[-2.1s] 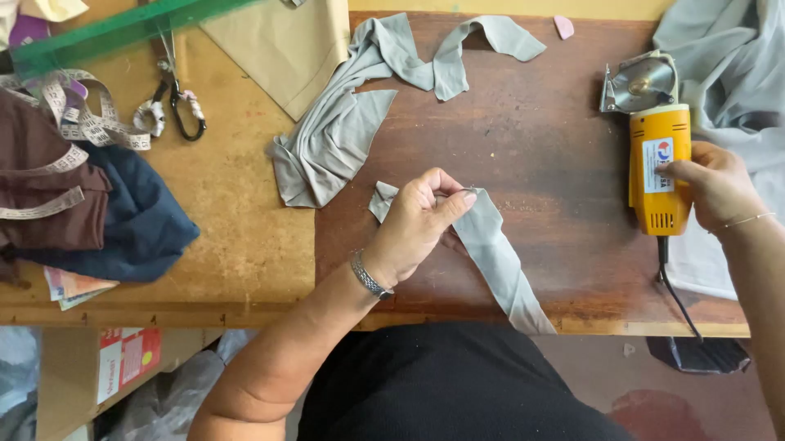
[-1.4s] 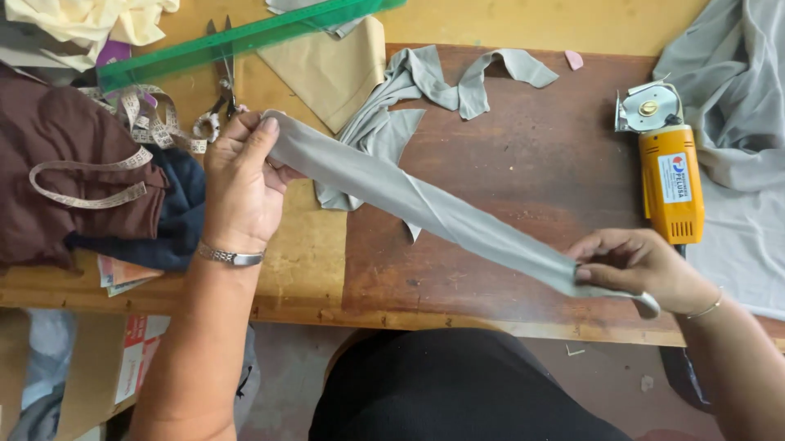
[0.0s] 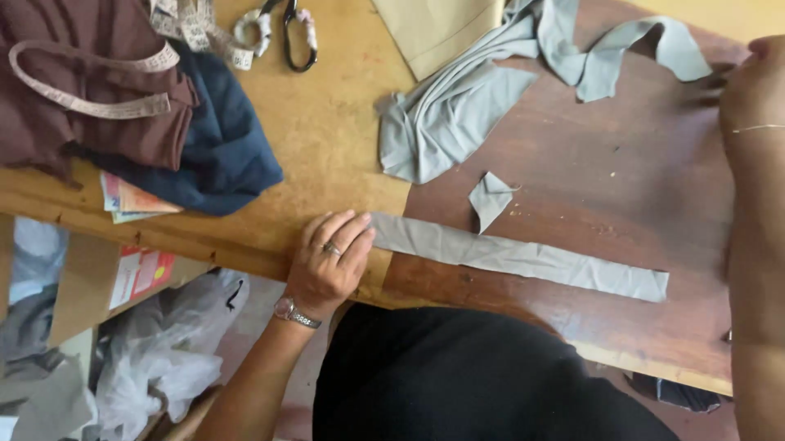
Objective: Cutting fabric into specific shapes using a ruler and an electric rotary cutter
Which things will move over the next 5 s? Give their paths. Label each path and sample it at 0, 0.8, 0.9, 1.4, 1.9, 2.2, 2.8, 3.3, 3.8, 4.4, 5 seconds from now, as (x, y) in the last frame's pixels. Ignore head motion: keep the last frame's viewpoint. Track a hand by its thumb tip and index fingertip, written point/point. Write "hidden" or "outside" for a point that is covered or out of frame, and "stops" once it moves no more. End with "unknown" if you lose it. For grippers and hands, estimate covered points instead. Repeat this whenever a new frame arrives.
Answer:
narrow grey fabric strip: (503, 255) (502, 261) (520, 265) (510, 265) (504, 266) (517, 279) (565, 281) (571, 284) (585, 352) (594, 321) (558, 297)
left hand: (367, 240)/(374, 232) (409, 294)/(410, 249) (407, 294)/(412, 250) (385, 242)/(384, 210) (366, 242)/(353, 241) (353, 239)/(362, 241) (374, 256)/(382, 254) (388, 242)/(399, 232) (580, 291)/(584, 267) (624, 310)/(641, 289) (468, 213)/(446, 189)
right hand: (760, 53)/(753, 42) (522, 267)/(513, 266) (584, 278)/(575, 281) (680, 257)/(674, 223) (653, 304)/(663, 304) (681, 312)/(675, 322) (737, 305)/(749, 296) (733, 316)/(751, 316) (638, 411)/(613, 386) (589, 295)/(621, 274) (616, 389)/(622, 361)

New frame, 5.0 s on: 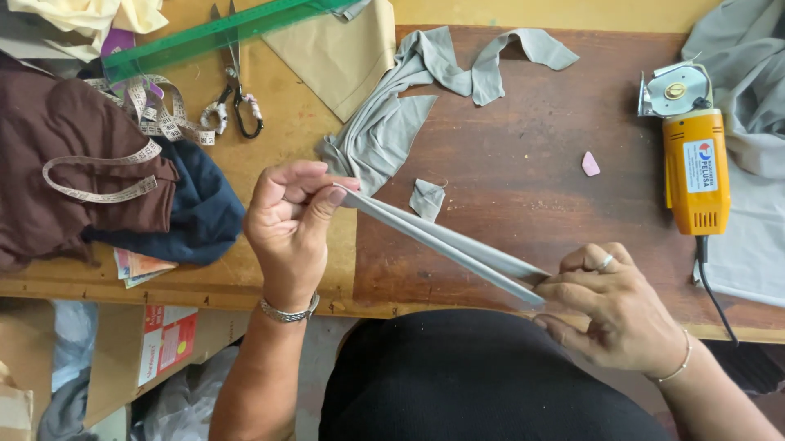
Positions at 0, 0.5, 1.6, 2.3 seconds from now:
narrow grey fabric strip: (444, 243) (447, 243) (465, 256) (461, 253)
left hand: (341, 188)/(319, 173) (340, 189)/(317, 182) (269, 199)/(266, 196) (247, 207)/(245, 208)
right hand: (537, 319)/(536, 294) (547, 304)/(542, 299) (643, 306)/(634, 314) (652, 295)/(653, 294)

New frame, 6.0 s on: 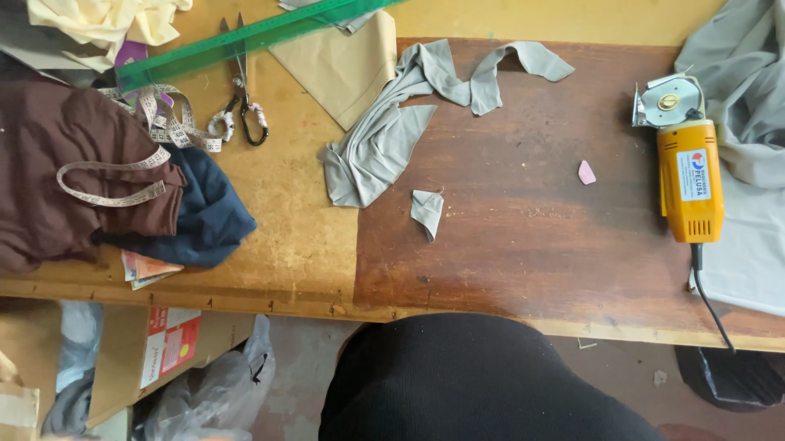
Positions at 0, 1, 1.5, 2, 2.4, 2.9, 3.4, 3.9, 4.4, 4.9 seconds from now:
narrow grey fabric strip: hidden hidden (593, 84) (506, 275) (181, 128) (223, 133) stops
small grey fabric scrap: (427, 211) (427, 211) (427, 211) (427, 211) (427, 211) (421, 218) (562, 53) stops
triangular grey fabric piece with long tail: (380, 141) (380, 141) (380, 141) (380, 141) (380, 141) (375, 135) (394, 142) (447, 179) (432, 186) (492, 226)

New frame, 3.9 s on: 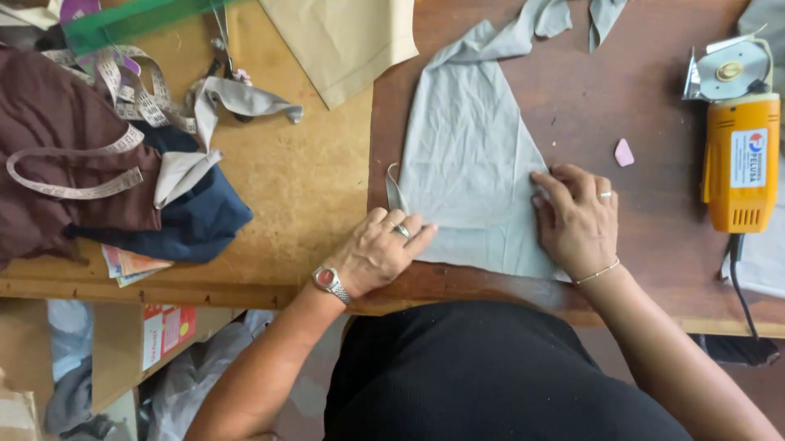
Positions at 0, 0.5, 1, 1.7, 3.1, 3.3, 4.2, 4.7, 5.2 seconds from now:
narrow grey fabric strip: (208, 116) (208, 116) (208, 116) (208, 116) (208, 116) (208, 116) (239, 96) (287, 141) (551, 380)
triangular grey fabric piece with long tail: (472, 165) (458, 177) (521, 221) (532, 182) (535, 178) (542, 181) (532, 194) stops
left hand: (419, 240)/(428, 229) (358, 206)/(364, 202) (528, 69)/(513, 56) outside (527, 35)/outside (546, 127)/(522, 42) (235, 112)/(212, 82) (350, 185)/(358, 175) (509, 377)/(525, 373)
right hand: (537, 201)/(538, 175) (538, 253)/(559, 214) (618, 301)/(596, 281) (493, 254)/(516, 193) (489, 258)/(512, 195) (516, 269)/(549, 209) (538, 286)/(562, 243) (540, 342)/(542, 294) (611, 405)/(596, 400)

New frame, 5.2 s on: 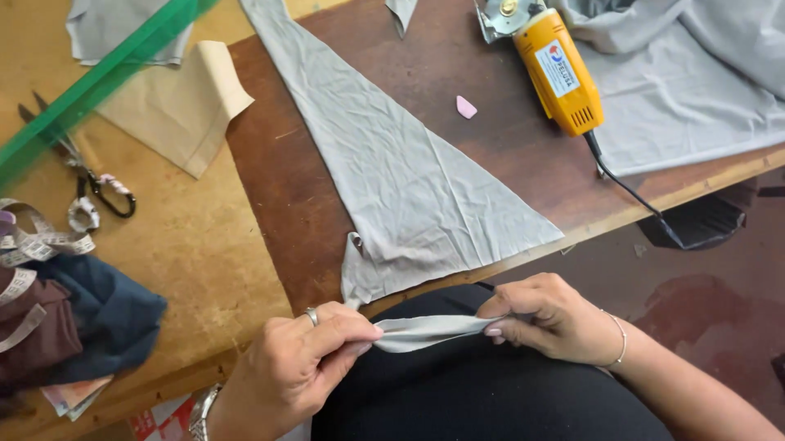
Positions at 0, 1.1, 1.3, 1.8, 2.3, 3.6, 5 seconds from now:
narrow grey fabric strip: (429, 330) (410, 250) (398, 190) (429, 153) (442, 149) (429, 138) (450, 152)
left hand: (368, 342)/(378, 333) (274, 246)/(283, 238) (262, 167)/(266, 157) (297, 71)/(299, 68) (322, 53)/(314, 61) (319, 55)/(306, 56) (325, 52)/(311, 60)
right hand: (489, 328)/(482, 330) (567, 261)/(568, 258) (566, 249)/(559, 239) (557, 237)/(561, 236) stops

